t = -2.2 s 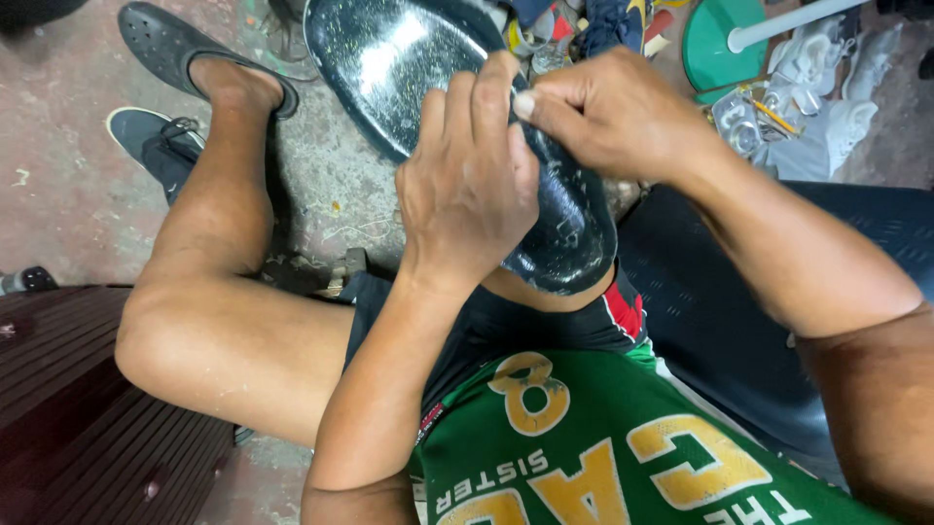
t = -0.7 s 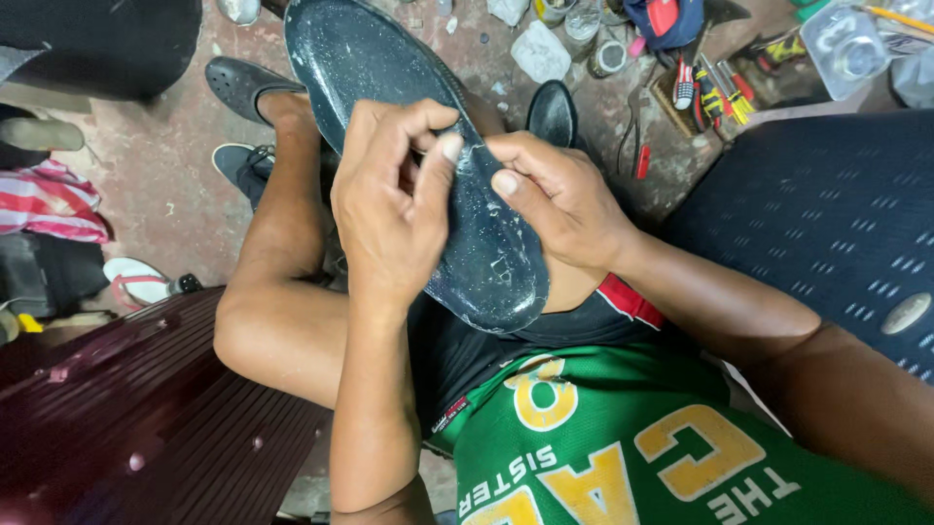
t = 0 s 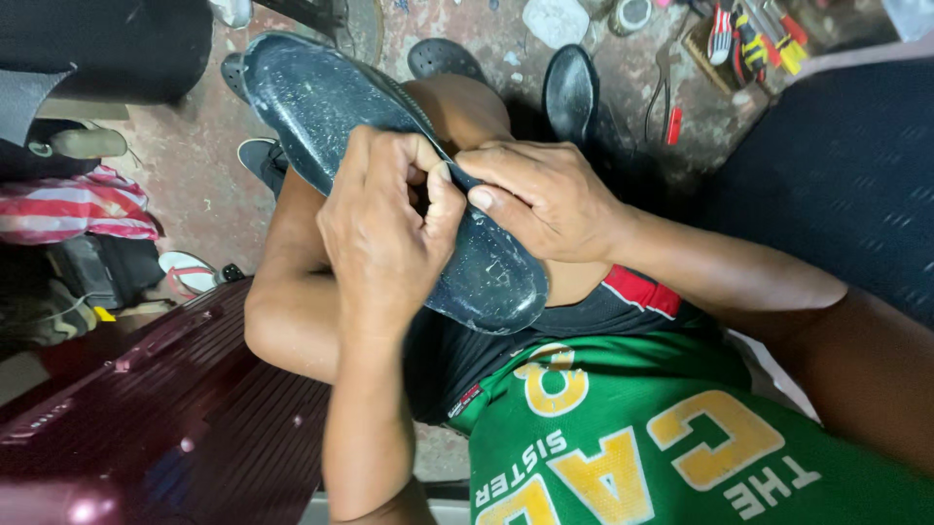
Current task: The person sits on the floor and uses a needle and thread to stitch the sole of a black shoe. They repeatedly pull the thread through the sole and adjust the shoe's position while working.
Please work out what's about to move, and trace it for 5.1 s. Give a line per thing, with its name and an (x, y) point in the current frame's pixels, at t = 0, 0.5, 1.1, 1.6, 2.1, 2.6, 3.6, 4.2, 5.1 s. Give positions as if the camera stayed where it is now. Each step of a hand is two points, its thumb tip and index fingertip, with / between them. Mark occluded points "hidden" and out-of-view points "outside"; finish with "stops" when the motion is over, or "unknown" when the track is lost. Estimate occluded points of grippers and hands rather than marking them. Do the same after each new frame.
black shoe sole: (358, 120) (342, 139) (343, 162) (430, 223) (421, 221) (424, 207) (434, 189) (437, 183) (398, 158)
red-handled stitching awl: hidden hidden (515, 159) (517, 163) (518, 168) (519, 166) (536, 152) (505, 135) (544, 159)
pale thread: hidden hidden (451, 160) (445, 160) (440, 161) (434, 161) (428, 151) (426, 135) (438, 181)
left hand: (443, 162)/(425, 160) (435, 161)/(409, 160) (437, 166)/(425, 147) (460, 183)/(429, 147) (453, 178)/(420, 148) (430, 136)/(425, 142) (409, 118)/(399, 99) (419, 145)/(408, 131) (399, 210)/(362, 156)
right hand: (474, 191)/(460, 159) (468, 187)/(453, 170) (469, 170)/(464, 174) (466, 173)/(462, 170) (467, 179)/(473, 178) (472, 179)/(474, 174) (486, 160)/(479, 153) (461, 143)/(459, 128) (497, 146)/(492, 132)

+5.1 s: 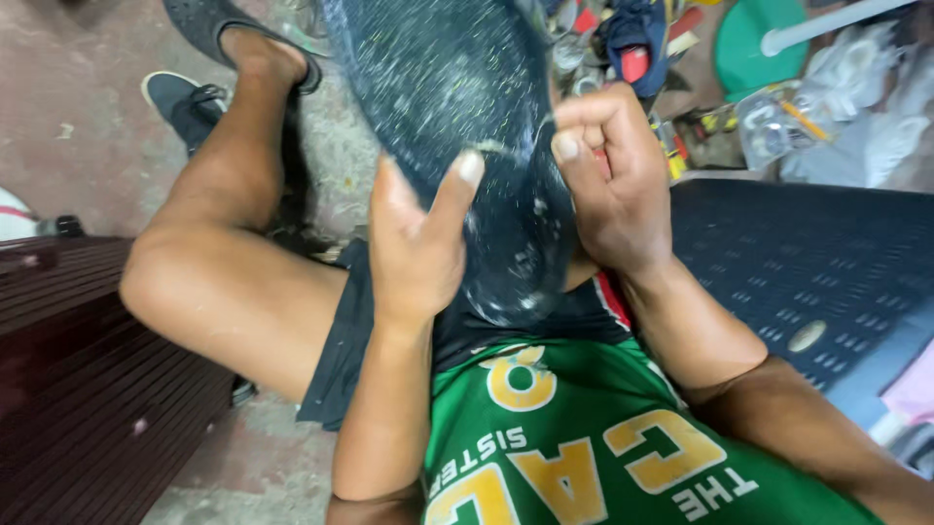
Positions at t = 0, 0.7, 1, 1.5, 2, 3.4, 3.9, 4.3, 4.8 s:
black shoe sole: (474, 117) (515, 108) (509, 109) (505, 102) (505, 50) (445, 71) (445, 89) (460, 69) (524, 129)
red-handled stitching awl: (598, 157) (593, 158) (591, 158) (587, 158) hidden (580, 166) (583, 155) (569, 185) (564, 179)
pale thread: (504, 149) (521, 149) (522, 143) (535, 140) hidden hidden hidden (548, 111) (542, 141)
left hand: (475, 159)/(439, 104) (489, 139)/(465, 84) (488, 139)/(461, 78) (491, 123)/(428, 45) (554, 121)/(546, 90) (526, 120)/(533, 104) (536, 121)/(540, 110) (519, 122)/(535, 98) (509, 110)/(519, 112)
right hand: (561, 136)/(559, 123) (556, 111)/(535, 119) (554, 134)/(532, 102) (548, 141)/(529, 113) (541, 157)/(540, 153) (536, 170)/(548, 156) (548, 129)/(544, 128) (548, 134)/(541, 138) (547, 127)/(537, 133)

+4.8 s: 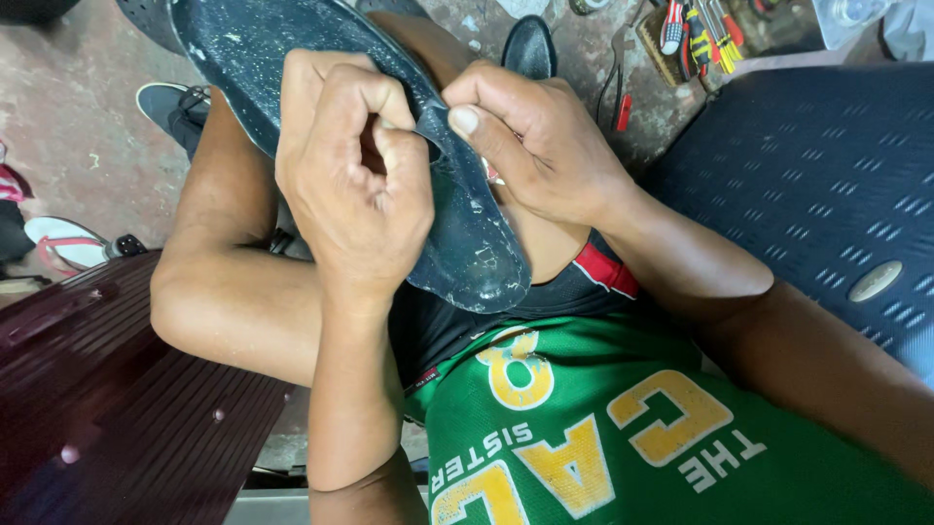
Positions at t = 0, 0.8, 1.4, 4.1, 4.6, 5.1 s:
black shoe sole: (423, 131) (415, 115) (413, 156) (427, 146) (431, 154) (453, 139)
red-handled stitching awl: (493, 169) (499, 160) (502, 163) (493, 70) (500, 76) (500, 70)
pale thread: (435, 149) (444, 113) (458, 138) (464, 126) (465, 130) (477, 116)
left hand: (390, 122)/(395, 127) (466, 123)/(410, 73) unknown
right hand: (457, 117)/(455, 121) (474, 111)/(467, 119) (474, 113)/(477, 122) (446, 80)/(479, 84) (442, 72)/(476, 75) (433, 26)/(475, 56)

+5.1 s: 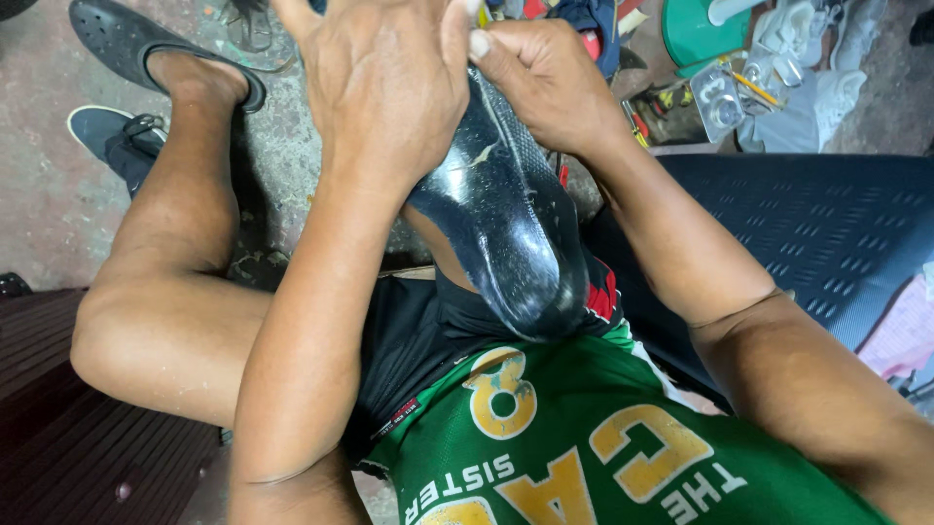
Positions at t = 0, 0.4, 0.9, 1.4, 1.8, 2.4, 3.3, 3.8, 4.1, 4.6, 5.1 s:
black shoe sole: (474, 153) (471, 164) (469, 145) (420, 265) (415, 259) (491, 339) (392, 276) (380, 279) (378, 282) (383, 280) (391, 275)
red-handled stitching awl: (527, 94) (526, 91) (546, 122) hidden hidden hidden hidden hidden hidden hidden hidden
pale thread: (499, 134) (497, 143) (490, 141) (422, 276) (419, 273) (413, 275) (403, 279) (389, 274) (391, 276) (395, 269) (409, 275)
right hand: (471, 51)/(500, 83) (479, 86)/(519, 92) (503, 117)/(512, 123) (453, 223)/(463, 225) (445, 217)/(419, 200) (415, 230)/(398, 219) (403, 228)/(394, 234) (382, 233)/(365, 239) (381, 232)/(381, 245) (386, 230)/(386, 244) (403, 228)/(395, 247)

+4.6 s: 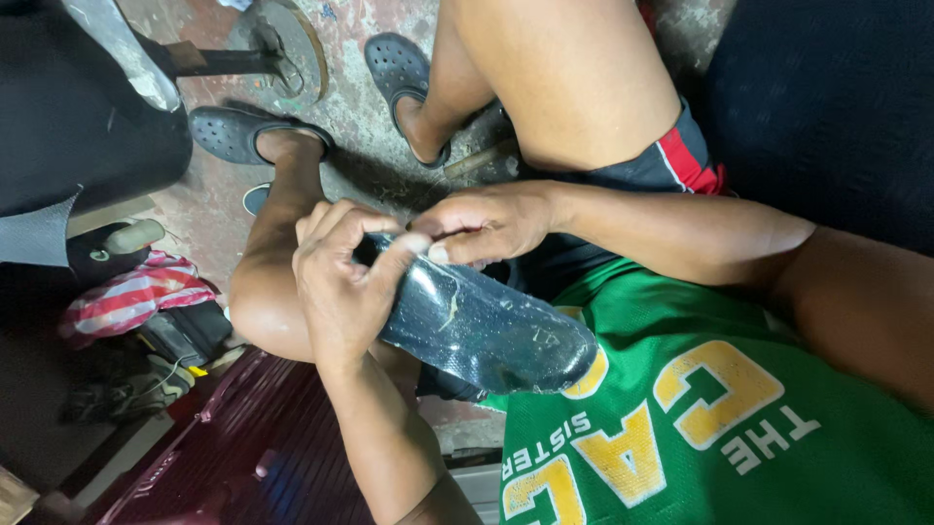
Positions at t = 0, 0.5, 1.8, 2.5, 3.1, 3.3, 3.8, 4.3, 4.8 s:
black shoe sole: (445, 314) (448, 307) (436, 304) (440, 304) (426, 298) (428, 284) (406, 279) (409, 277) (390, 252)
pale thread: (452, 299) (466, 301) (447, 297) (442, 289) (438, 284) (436, 274) (416, 265) (418, 266) (437, 254)
left hand: (421, 237)/(394, 234) (385, 225)/(390, 189) (400, 206)/(377, 184) (377, 216)/(371, 206) (377, 226)/(363, 205) (348, 215)/(352, 204) (355, 212)/(330, 191) (341, 219)/(331, 195) (310, 164)/(294, 151)
right hand: (435, 264)/(447, 269) (447, 257)/(455, 269) (411, 213)/(399, 228) (396, 225)/(380, 232) (392, 220)/(396, 234) (393, 215)/(396, 230) (375, 203)/(370, 214) (371, 206)/(371, 215) (377, 177)/(376, 195)

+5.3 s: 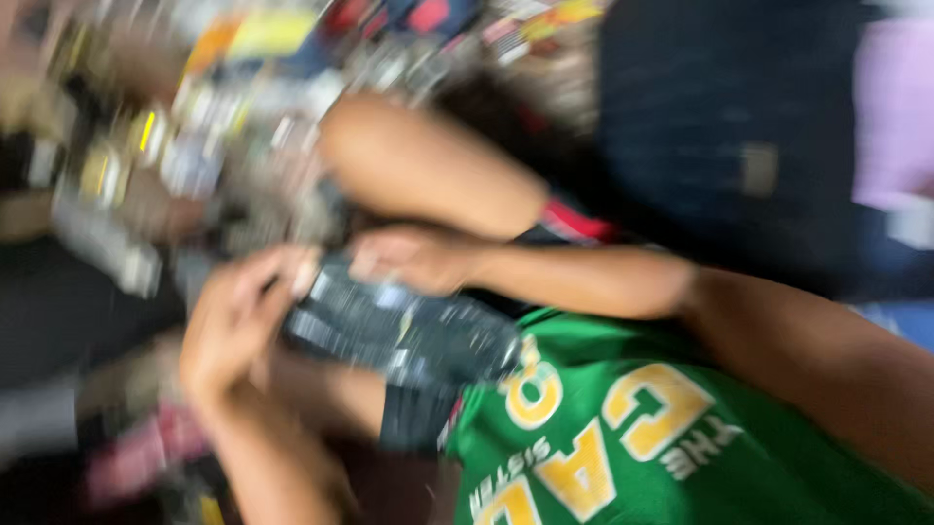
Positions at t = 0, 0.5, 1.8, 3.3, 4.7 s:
black shoe sole: (387, 324) (386, 328) (370, 304) (413, 310) (404, 301)
pale thread: (397, 338) (411, 324) (401, 298) (416, 302) (412, 290)
left hand: (293, 299)/(303, 275) (320, 284)/(321, 278) (280, 273)/(263, 281) (360, 267)/(346, 274) (365, 256)/(355, 266)
right hand: (364, 284)/(351, 281) (376, 264)/(367, 276) (375, 222)/(381, 245) (376, 249)/(393, 255) (376, 255)/(396, 253)

